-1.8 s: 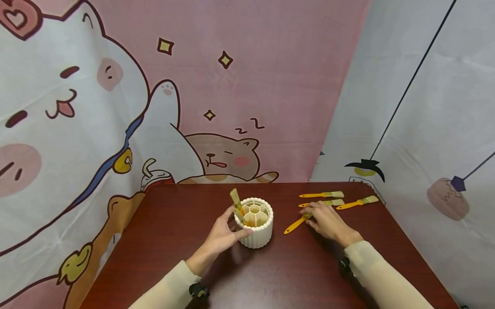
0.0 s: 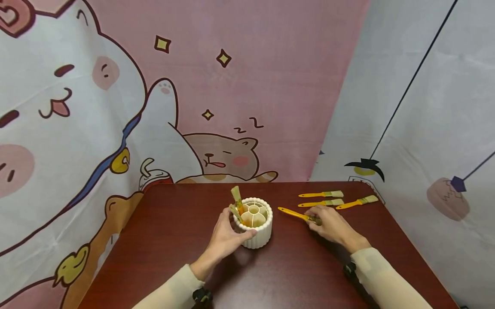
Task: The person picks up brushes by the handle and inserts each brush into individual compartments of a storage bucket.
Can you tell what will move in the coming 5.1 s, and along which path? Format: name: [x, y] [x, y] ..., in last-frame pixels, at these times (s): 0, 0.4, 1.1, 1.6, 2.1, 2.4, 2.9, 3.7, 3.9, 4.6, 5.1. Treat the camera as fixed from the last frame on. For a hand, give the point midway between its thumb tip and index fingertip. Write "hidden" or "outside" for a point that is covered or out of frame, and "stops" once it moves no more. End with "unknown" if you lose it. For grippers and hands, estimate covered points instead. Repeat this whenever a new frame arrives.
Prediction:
yellow-handled brush: [300, 215] [299, 211] [295, 209] [289, 209] [280, 209] [272, 209] [261, 214] [256, 221] [255, 220] [249, 219] [241, 217]
right hand: [312, 220] [310, 214] [305, 212] [299, 209] [291, 207] [282, 211] [271, 216] [262, 225] [262, 225] [266, 222] [284, 216]

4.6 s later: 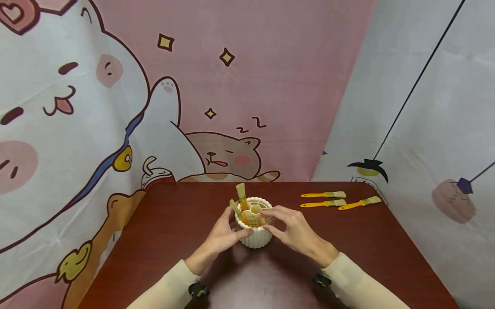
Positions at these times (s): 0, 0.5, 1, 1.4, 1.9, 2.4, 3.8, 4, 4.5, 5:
yellow-handled brush: [251, 218] [240, 213] stops
yellow-handled brush: [324, 203] [324, 203] [324, 203] [324, 203] [324, 203] [323, 203] [316, 206] [315, 206] [312, 206] [311, 204]
right hand: [268, 221] [286, 216] [305, 207] [320, 203] [331, 202] [334, 204] [326, 207] [325, 208] [323, 209] [320, 207]

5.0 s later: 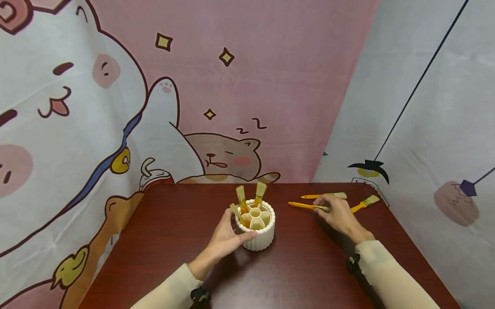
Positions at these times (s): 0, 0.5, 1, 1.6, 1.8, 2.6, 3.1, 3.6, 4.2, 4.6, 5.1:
yellow-handled brush: [312, 207] [311, 206] [310, 204] [309, 203] [309, 202] [305, 201] [301, 201] [296, 201] [288, 202] [279, 207] [271, 211]
right hand: [321, 209] [319, 207] [317, 206] [318, 205] [317, 204] [312, 203] [307, 202] [305, 202] [297, 203] [287, 208] [279, 212]

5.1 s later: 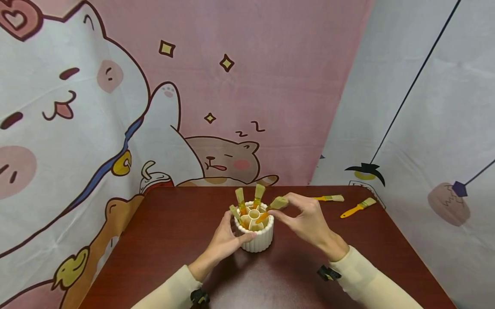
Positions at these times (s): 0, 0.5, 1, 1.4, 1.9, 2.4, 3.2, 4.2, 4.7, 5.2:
yellow-handled brush: [270, 210] [265, 214] [261, 216] [259, 219] [259, 220] [256, 221] [253, 224] [251, 224] [251, 224] [244, 222]
right hand: [278, 212] [272, 214] [268, 219] [265, 222] [263, 224] [263, 226] [259, 227] [261, 228] [267, 226] [282, 220]

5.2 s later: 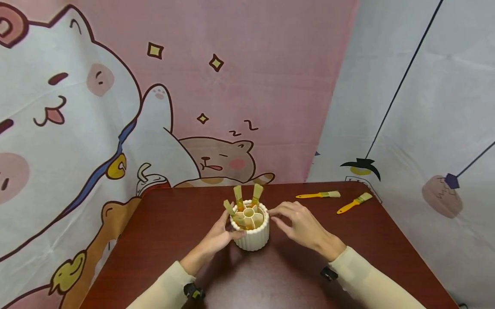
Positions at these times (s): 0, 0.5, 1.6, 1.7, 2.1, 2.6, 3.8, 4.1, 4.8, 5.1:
yellow-handled brush: [319, 195] [319, 195] [319, 195] [319, 195] [318, 195] [318, 195] [316, 201] [316, 200] [307, 195] [305, 196]
right hand: [276, 218] [294, 208] [319, 198] [320, 197] [322, 198] [325, 198] [327, 203] [327, 203] [316, 197] [312, 197]

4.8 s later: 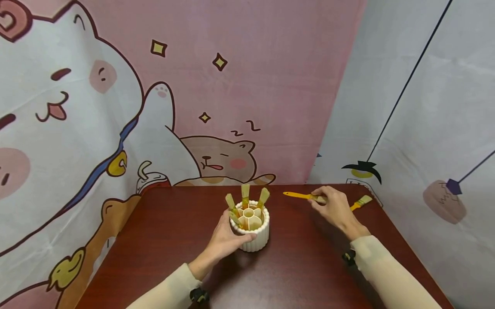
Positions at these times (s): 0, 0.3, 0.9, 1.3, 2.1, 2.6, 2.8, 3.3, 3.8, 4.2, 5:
yellow-handled brush: [309, 197] [306, 198] [299, 198] [295, 199] [278, 210] [268, 216] [264, 219] [260, 220] [257, 223] [253, 224] [251, 225]
right hand: [317, 199] [313, 199] [306, 193] [304, 192] [285, 210] [273, 216] [269, 219] [264, 226] [262, 227] [259, 230] [281, 218]

